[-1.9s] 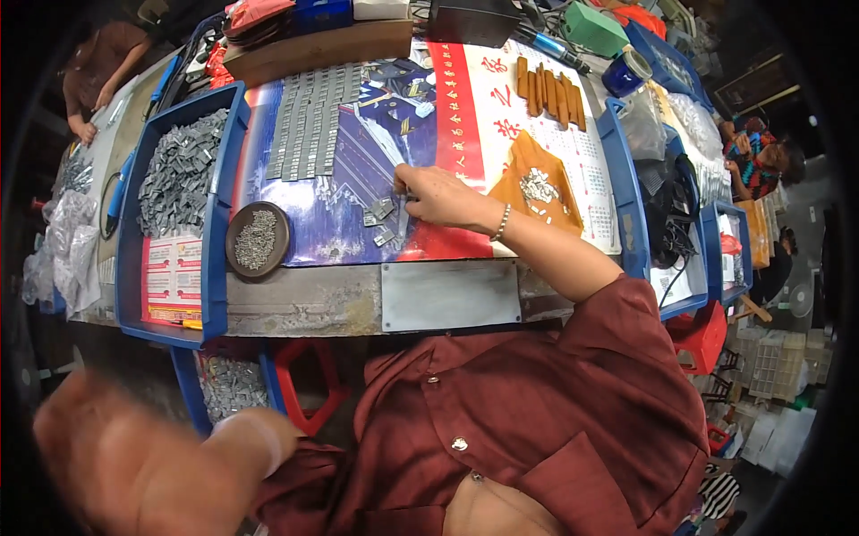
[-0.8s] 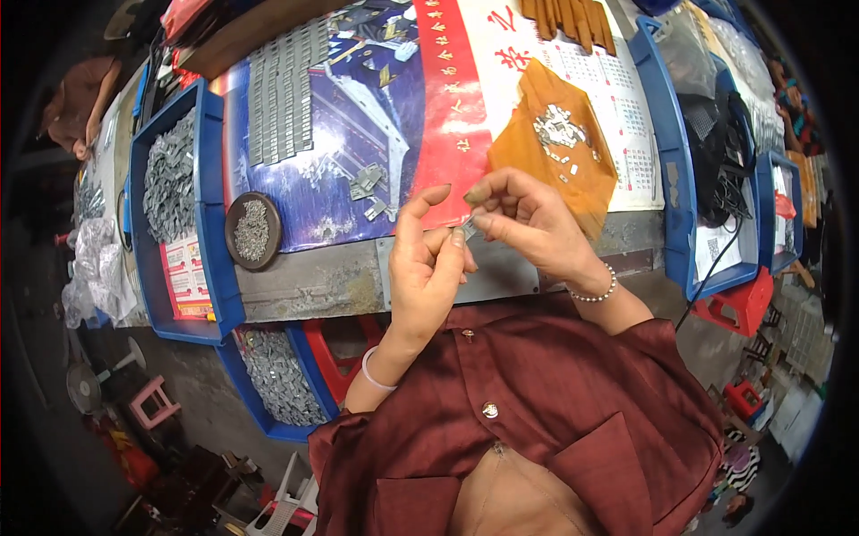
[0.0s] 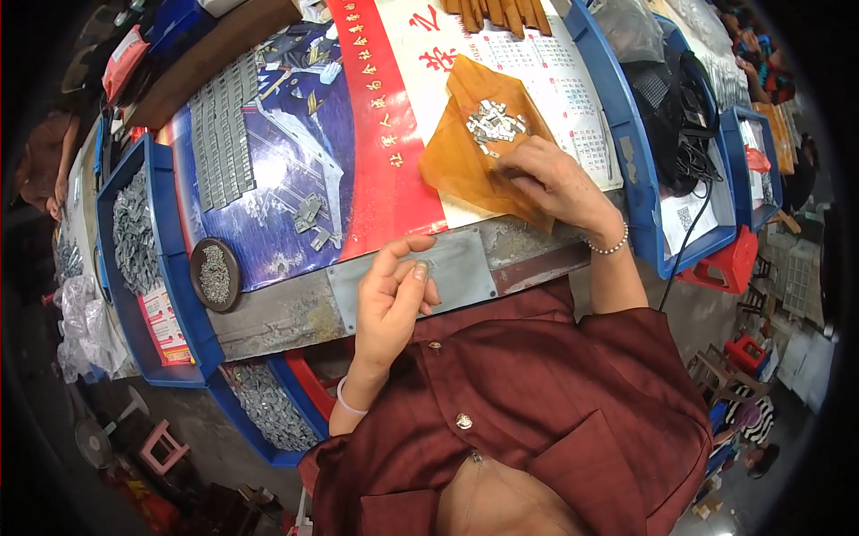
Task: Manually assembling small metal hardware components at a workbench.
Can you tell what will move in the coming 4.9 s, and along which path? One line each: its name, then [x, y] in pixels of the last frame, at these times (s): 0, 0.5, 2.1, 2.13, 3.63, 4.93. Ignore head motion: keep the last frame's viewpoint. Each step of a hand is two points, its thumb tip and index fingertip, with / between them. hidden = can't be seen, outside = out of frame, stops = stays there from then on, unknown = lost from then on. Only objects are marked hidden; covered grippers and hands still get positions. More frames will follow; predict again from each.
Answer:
small grey metal plate: [424, 265] [431, 268] hidden hidden hidden [395, 256]
tiny silver metal insert: hidden hidden [432, 245] [433, 246] [418, 233] [400, 251]
left hand: [419, 267]/[425, 241] [427, 269]/[436, 249] [425, 254]/[431, 251] [427, 255]/[432, 254] [414, 247]/[408, 232] [391, 266]/[390, 243]
right hand: [522, 179]/[507, 165] [513, 178]/[504, 162] [450, 240]/[440, 226] [449, 246]/[439, 230] [429, 239]/[428, 210] [411, 256]/[414, 230]

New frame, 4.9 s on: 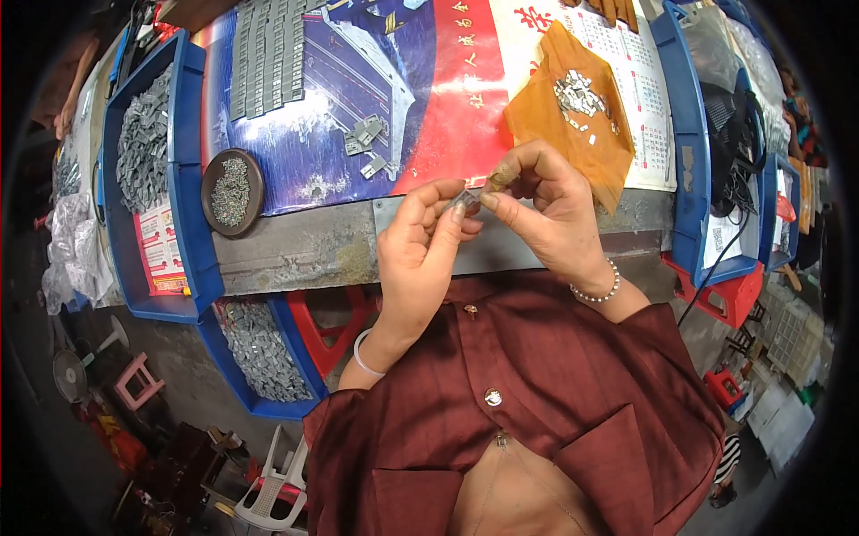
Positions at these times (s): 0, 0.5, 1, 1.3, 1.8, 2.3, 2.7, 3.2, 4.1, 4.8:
small grey metal plate: [466, 200] [464, 200] [461, 204] [458, 203] [459, 203] [462, 205] [460, 200] [453, 209] [356, 23] [342, 9]
left hand: [457, 210]/[459, 185] [458, 216]/[446, 173] [459, 219]/[437, 165] [457, 218]/[437, 164] [461, 215]/[442, 166] [458, 212]/[442, 168] [458, 212]/[447, 173] [451, 219]/[435, 175] [252, 510]/[219, 476] outside
right hand: [487, 203]/[497, 175] [485, 204]/[494, 185] [486, 200]/[490, 185] [479, 197]/[483, 184] [470, 195]/[475, 180] [476, 202]/[474, 181] [472, 203]/[471, 184] [481, 192]/[476, 172] [383, 21]/[374, 9] [351, 9]/outside

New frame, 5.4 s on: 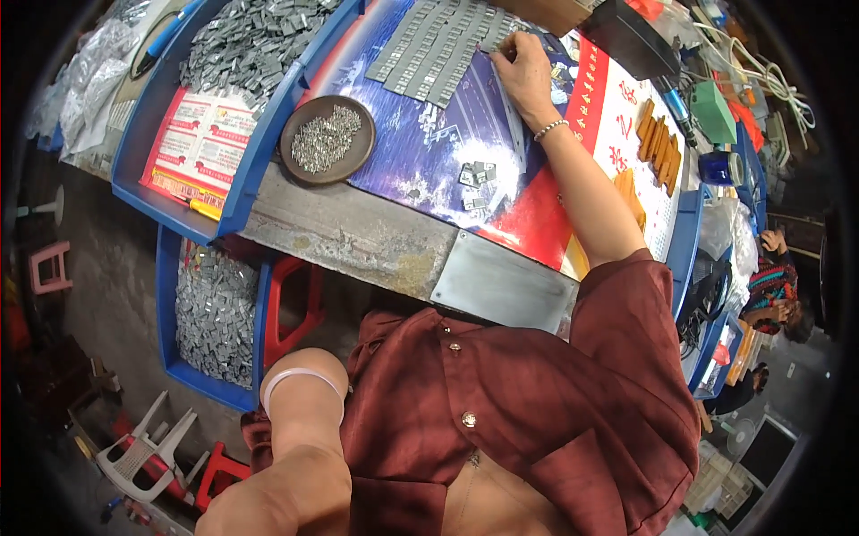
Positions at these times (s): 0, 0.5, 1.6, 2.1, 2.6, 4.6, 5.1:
small grey metal plate: hidden hidden hidden [502, 209] [531, 259] [541, 278] [536, 278]
right hand: [494, 55]/[507, 50] [515, 62]/[521, 56] [492, 184]/[489, 172] [504, 225]/[501, 199] [544, 260]/[546, 248] [537, 286]/[541, 275] [532, 285]/[536, 274]

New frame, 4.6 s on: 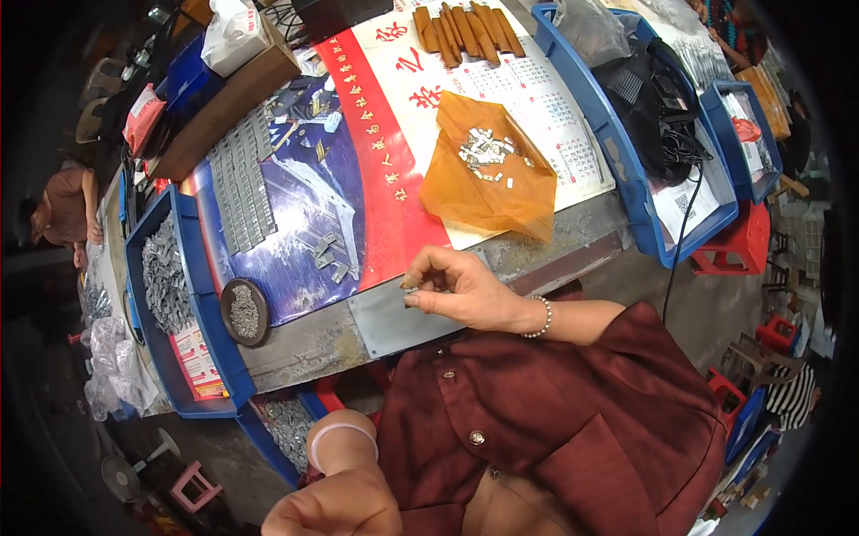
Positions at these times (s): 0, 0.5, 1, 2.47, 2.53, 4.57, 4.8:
small grey metal plate: [409, 292] [403, 297] [405, 296] [401, 303] [401, 301] hidden [419, 265]

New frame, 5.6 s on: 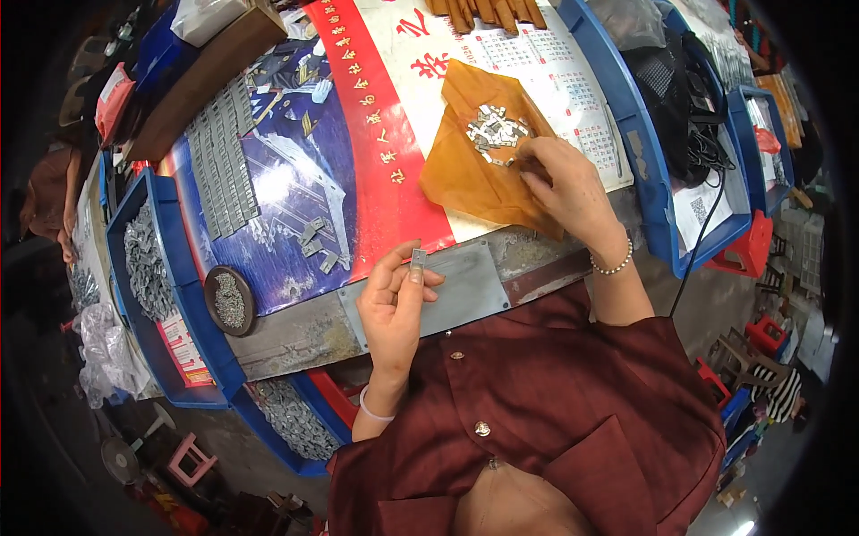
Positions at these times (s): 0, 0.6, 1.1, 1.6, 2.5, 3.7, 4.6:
small grey metal plate: [426, 263] [427, 259] [431, 262] [472, 259] stops
tiny silver metal insert: hidden hidden [527, 166] [476, 221] [455, 240] [450, 249] [428, 259]
right hand: [532, 172]/[530, 158] [538, 170]/[534, 165] [529, 171]/[531, 162] [484, 220]/[486, 205] [465, 240]/[463, 228] [467, 253]/[457, 239] [440, 258]/[437, 241]

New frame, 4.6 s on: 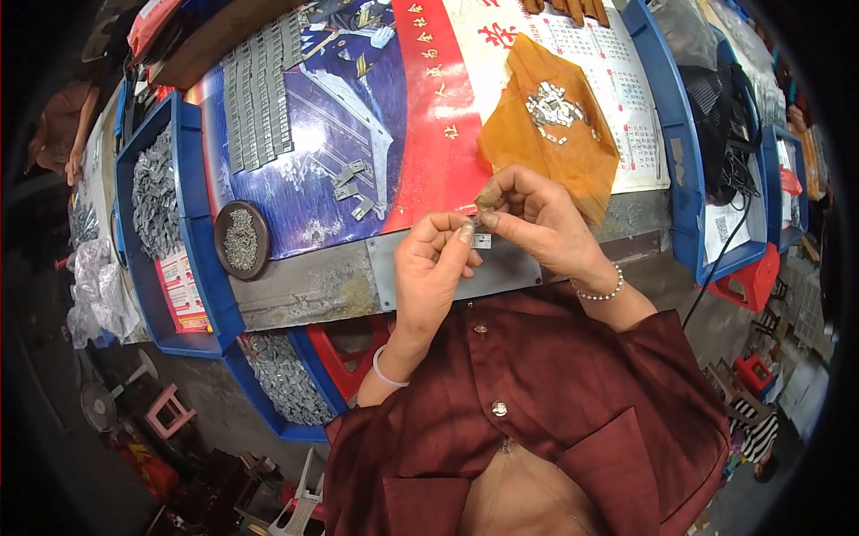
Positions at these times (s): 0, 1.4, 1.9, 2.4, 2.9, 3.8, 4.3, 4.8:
small grey metal plate: [482, 241] [466, 221] [472, 227] [468, 227] [471, 227] [462, 225] [458, 225] [456, 235]
left hand: [467, 229]/[469, 225] [458, 232]/[456, 214] [455, 239]/[457, 220] [453, 242]/[453, 233] [458, 244]/[458, 232] [451, 236]/[450, 230] [437, 243]/[432, 223] [429, 247]/[419, 214]
right hand: [487, 219]/[485, 202] [477, 216]/[478, 201] [465, 219]/[470, 201] [468, 225]/[464, 207] [477, 236]/[473, 216] [459, 231]/[458, 216] [456, 232]/[449, 213] [451, 257]/[438, 237]

